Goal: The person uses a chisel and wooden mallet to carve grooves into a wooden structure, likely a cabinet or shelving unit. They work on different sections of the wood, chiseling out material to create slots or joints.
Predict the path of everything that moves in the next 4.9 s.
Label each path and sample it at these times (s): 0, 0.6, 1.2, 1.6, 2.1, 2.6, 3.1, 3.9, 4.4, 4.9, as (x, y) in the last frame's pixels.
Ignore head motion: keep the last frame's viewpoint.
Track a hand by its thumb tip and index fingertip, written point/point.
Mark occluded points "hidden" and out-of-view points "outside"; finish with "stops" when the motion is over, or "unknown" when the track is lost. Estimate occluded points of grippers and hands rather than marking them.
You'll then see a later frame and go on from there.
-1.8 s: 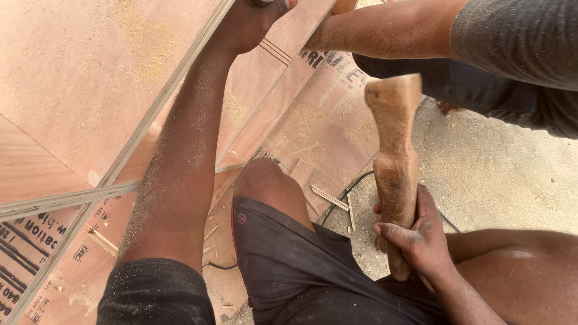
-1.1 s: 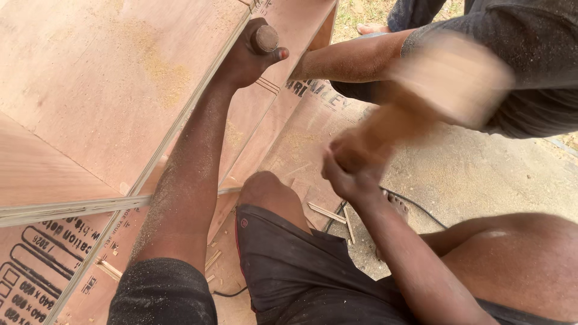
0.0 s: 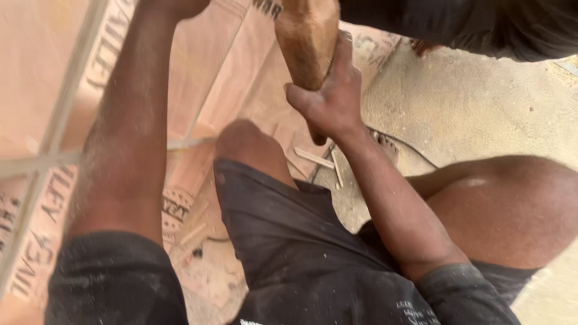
wooden mallet: (307, 36) (471, 98) (325, 46) (321, 47) (316, 49) (353, 40) (373, 50) (364, 44) (405, 50) (472, 81)
left hand: (236, 15)/outside (246, 1)/outside outside outside outside/(208, 1) (236, 4)/outside (233, 13)/outside outside outside outside
right hand: (295, 103)/(326, 55) (341, 85)/(361, 65) (299, 104)/(337, 53) (297, 106)/(329, 57) (295, 106)/(325, 60) (307, 91)/(358, 39) (316, 88)/(361, 48) (315, 88)/(365, 44) (331, 89)/(383, 48) (367, 83)/(368, 68)

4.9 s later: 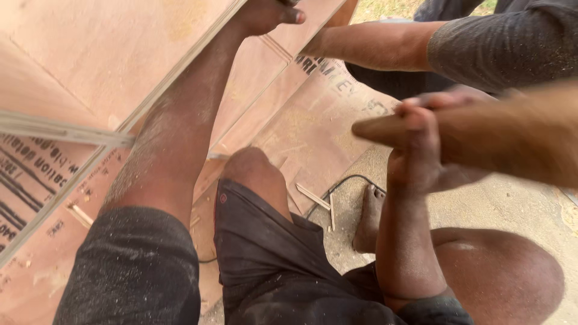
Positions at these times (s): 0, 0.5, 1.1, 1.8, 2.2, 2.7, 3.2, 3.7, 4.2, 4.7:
wooden mallet: (497, 135) (488, 159) (379, 53) (390, 68) (385, 72) (378, 75) (370, 74) (365, 73) (366, 74) (319, 73)
wood-handled chisel: (285, 11) outside outside (282, 27) (277, 44) outside (272, 8) outside (286, 6) (263, 6)
left hand: (301, 17)/(292, 5) (301, 28)/(291, 5) (303, 27)/outside (299, 44)/(298, 36) (295, 45)/(298, 42) (284, 15)/(272, 14) (296, 11)/(285, 11) (282, 11)/(271, 11) (307, 24)/(302, 3) (291, 19)/outside
right hand: (407, 118)/(410, 107) (351, 118)/(384, 96) (343, 117)/(376, 92) (343, 122)/(391, 86) (349, 118)/(378, 92) (346, 119)/(372, 95) (343, 119)/(367, 96) (339, 123)/(363, 98) (332, 119)/(346, 95) (320, 128)/(340, 96)

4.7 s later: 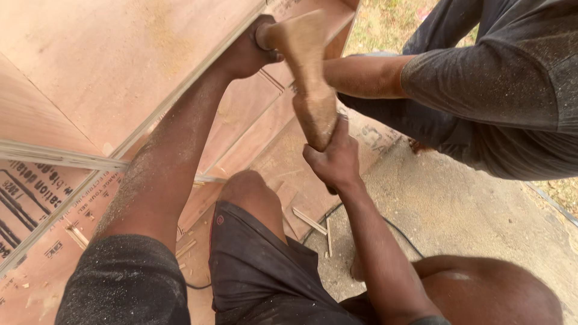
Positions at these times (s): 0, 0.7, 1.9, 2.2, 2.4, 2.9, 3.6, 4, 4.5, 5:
wooden mallet: (313, 97) (314, 107) hidden hidden hidden hidden hidden hidden (319, 148) (319, 148)
wood-handled chisel: (263, 36) (280, 33) (241, 124) (236, 129) (234, 133) (230, 134) (220, 149) stops
left hand: (288, 48)/(274, 24) (300, 58)/(287, 44) (251, 132)/(232, 98) (249, 132)/(231, 100) (249, 131)/(232, 100) (247, 130)/(232, 97) (248, 129)/(230, 98) (251, 138)/(248, 132) (246, 133)/(236, 115) (248, 129)/(232, 104)
right hand: (313, 149)/(333, 119) (309, 146)/(332, 123) (283, 90)/(281, 88) (275, 99)/(279, 91) (284, 96)/(282, 91) (284, 92)/(280, 85) (286, 83)/(280, 86) (286, 56)/(284, 45) (288, 87)/(288, 83) (289, 84)/(285, 80)

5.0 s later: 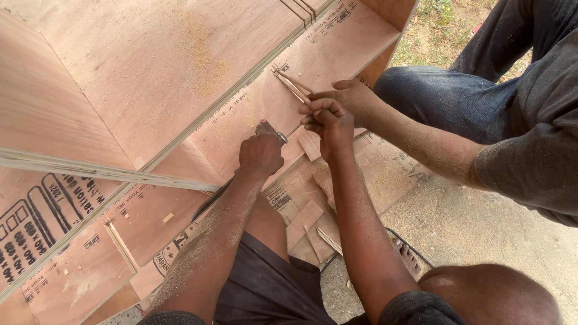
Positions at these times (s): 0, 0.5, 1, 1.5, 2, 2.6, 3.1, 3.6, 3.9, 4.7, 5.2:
wooden mallet: (326, 188) (326, 188) (326, 188) (360, 200) (367, 196) (374, 191) (388, 189) (393, 185) (394, 183) (390, 181) (393, 170)
wood-handled chisel: (246, 172) (244, 171) (246, 169) (249, 166) (315, 184) (328, 155) (310, 126) (310, 120) (307, 119) (307, 118) (303, 116)
left hand: (274, 151)/(260, 126) (272, 155)/(258, 119) (275, 152)/(259, 121) (277, 150)/(260, 122) (355, 191)/(358, 191) (352, 179)/(355, 178) (331, 152)/(334, 150) (326, 148)/(328, 147) (324, 147)/(325, 146) (324, 145)/(323, 144) (317, 141)/(321, 138)
right hand: (317, 109)/(313, 105) (319, 143)/(314, 141) (327, 173)/(327, 176) (334, 219)/(349, 201) (338, 212)/(346, 196) (338, 227)/(350, 218) (331, 220)/(336, 216) (333, 218)/(337, 212) (334, 216)/(338, 210) (334, 215)/(338, 211) (332, 200)/(333, 197)

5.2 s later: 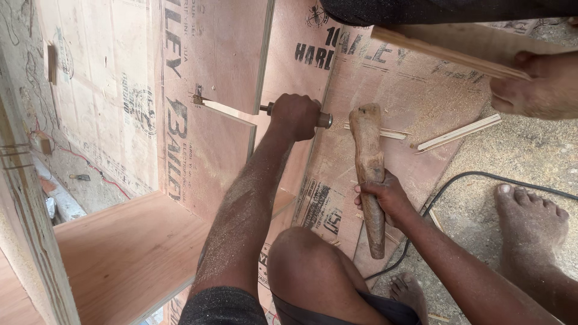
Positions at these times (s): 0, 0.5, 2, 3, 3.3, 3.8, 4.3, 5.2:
wooden mallet: (370, 172) (378, 172) (379, 160) (359, 164) (378, 150) (371, 155) (362, 150) (402, 145)
wood-handled chisel: (269, 109) (275, 104) (270, 105) (272, 111) (268, 102) (272, 98) (268, 100) (266, 98)
left hand: (304, 124)/(308, 116) (314, 119)/(315, 113) (311, 117)/(307, 118) (307, 112)/(311, 103) (304, 101)/(304, 101) (310, 98)/(309, 99) (312, 103)/(313, 99) (304, 104)/(304, 96)
right hand: (358, 186)/(365, 174) (366, 186)/(370, 177) (359, 170)/(364, 164) (346, 173)/(353, 158) (358, 163)/(369, 150) (346, 166)/(349, 163) (354, 168)/(360, 154) (381, 150)/(388, 147)

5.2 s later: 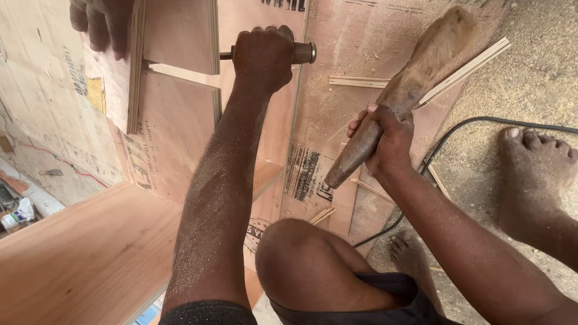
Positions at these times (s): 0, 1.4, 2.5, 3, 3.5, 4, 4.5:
wooden mallet: (399, 97) (363, 101) (382, 94) (389, 98) (335, 99) (382, 94) (354, 102)
left hand: (279, 59)/(278, 49) (282, 72)/(287, 63) (286, 54)/(287, 46) (286, 45)/(283, 41) (285, 50)/(284, 46) (283, 56)/(280, 52) (287, 67)/(286, 61)
right hand: (375, 106)/(383, 102) (351, 131)/(360, 104) (369, 119)/(379, 95) (353, 117)/(366, 104) (325, 124)/(335, 105) (353, 116)/(360, 107) (345, 126)/(354, 99)

